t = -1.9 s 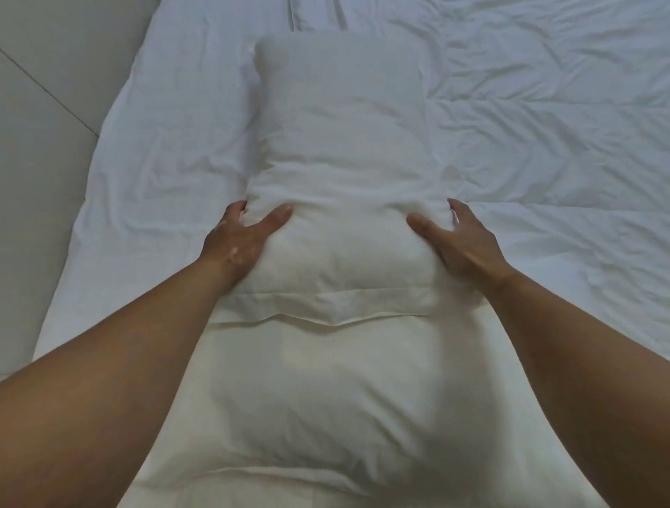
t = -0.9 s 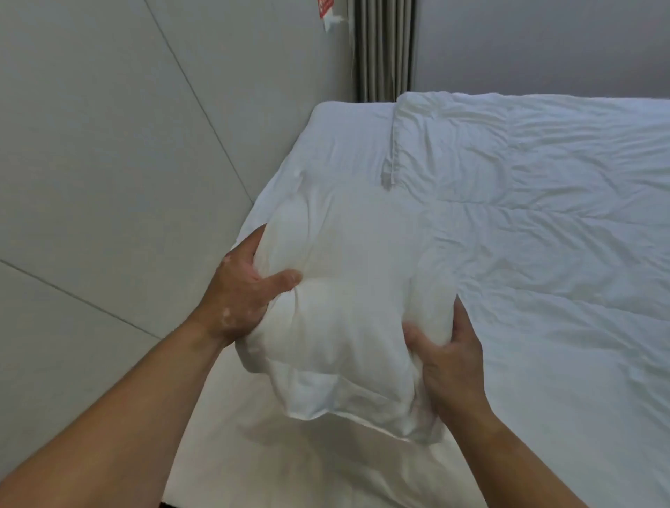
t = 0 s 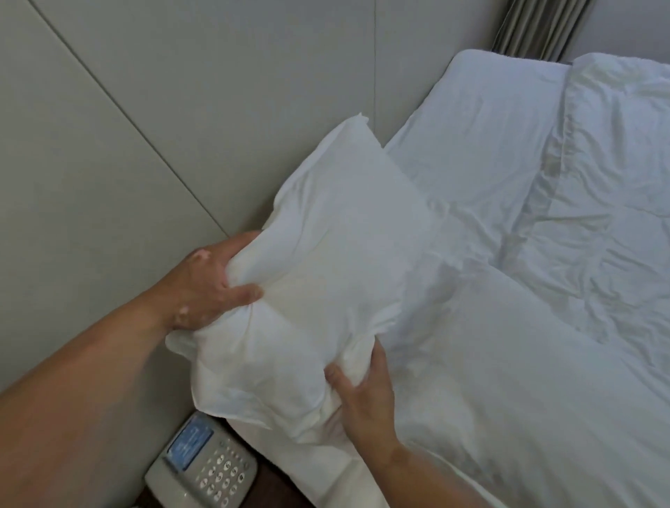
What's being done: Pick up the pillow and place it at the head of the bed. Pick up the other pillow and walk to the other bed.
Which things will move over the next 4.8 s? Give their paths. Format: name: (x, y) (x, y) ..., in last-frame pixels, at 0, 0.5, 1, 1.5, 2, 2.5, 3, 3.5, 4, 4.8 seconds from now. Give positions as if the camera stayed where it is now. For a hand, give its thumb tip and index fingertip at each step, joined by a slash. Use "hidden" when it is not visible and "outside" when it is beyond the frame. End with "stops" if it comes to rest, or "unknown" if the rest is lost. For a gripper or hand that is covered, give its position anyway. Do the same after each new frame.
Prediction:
white pillow: (312, 281) (310, 271) (306, 290) (321, 312) (289, 297) (289, 297) (322, 265) stops
white pillow: (534, 393) (534, 393) (534, 393) (534, 393) (534, 393) (534, 393) (534, 393) (534, 393) (593, 453) (649, 493)
left hand: (264, 292)/(269, 235) (227, 336)/(218, 291) (246, 326)/(209, 296) (240, 358)/(218, 323) (205, 338)/(185, 304) (209, 340)/(183, 306) (329, 346)/(303, 307) (496, 420)/(469, 371) (530, 394)/(469, 322) (624, 441)/(574, 365)
right hand: (327, 371)/(359, 331) (304, 402)/(321, 381) (315, 238)/(279, 189) (324, 264)/(313, 243) (303, 244)/(287, 214) (307, 241)/(286, 196) (429, 341)/(447, 295) outside outside outside

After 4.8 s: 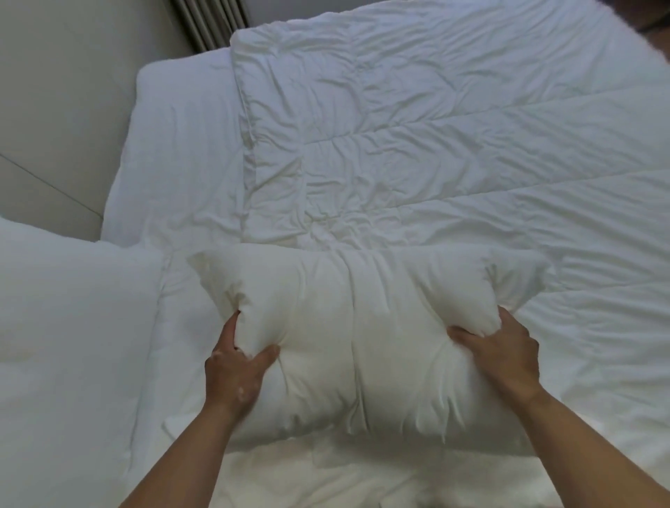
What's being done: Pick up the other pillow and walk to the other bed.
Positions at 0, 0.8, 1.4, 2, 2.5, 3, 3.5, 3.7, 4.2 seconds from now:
white pillow: (361, 346) outside hidden hidden hidden hidden hidden outside outside
left hand: (280, 345)/(241, 314) (476, 413)/(454, 310) outside outside outside outside outside outside outside
right hand: (449, 325)/(479, 308) outside outside unknown

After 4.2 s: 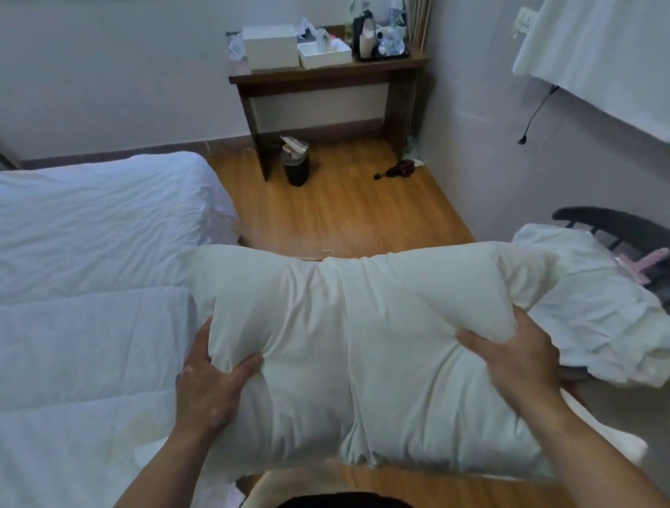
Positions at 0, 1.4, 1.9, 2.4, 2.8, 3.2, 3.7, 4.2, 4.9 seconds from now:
white pillow: (361, 358) (237, 85) (187, 53) (152, 41) (104, 41) (45, 42) outside outside outside
left hand: (263, 352)/(219, 318) (193, 88)/(164, 86) (146, 50)/(121, 55) (119, 47)/(93, 50) (73, 50)/(47, 54) (14, 51)/outside outside outside outside
right hand: (457, 329)/(486, 308) (272, 65)/(284, 60) (217, 39)/(228, 34) (172, 26)/(174, 22) (119, 25)/(120, 21) (58, 26)/(56, 21) outside outside outside

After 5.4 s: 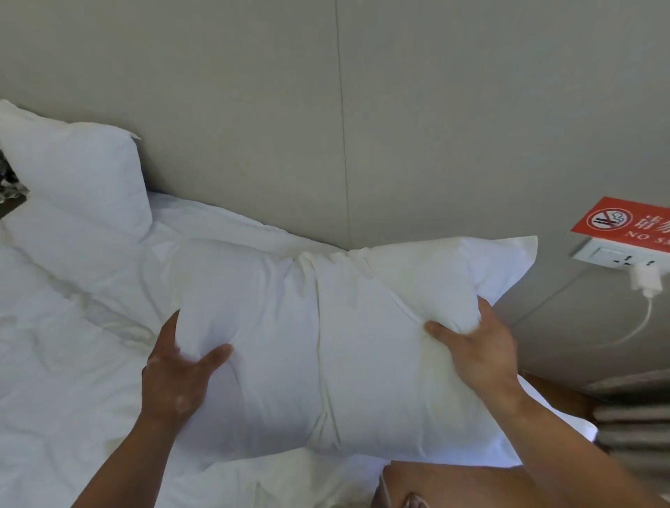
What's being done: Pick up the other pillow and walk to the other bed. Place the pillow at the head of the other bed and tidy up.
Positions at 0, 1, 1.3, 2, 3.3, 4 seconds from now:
white pillow: (333, 351) (319, 298) (328, 296) (319, 296) (300, 232) (298, 220)
left hand: (229, 345)/(186, 312) (246, 269)/(221, 250) (278, 237)/(279, 227) (285, 254)/(273, 243) (247, 199)/(246, 179) (241, 188)/(244, 153)
right hand: (432, 320)/(461, 297) (381, 291)/(425, 284) (357, 264)/(377, 240) (350, 275)/(365, 267) (344, 232)/(361, 212) (342, 221)/(363, 192)

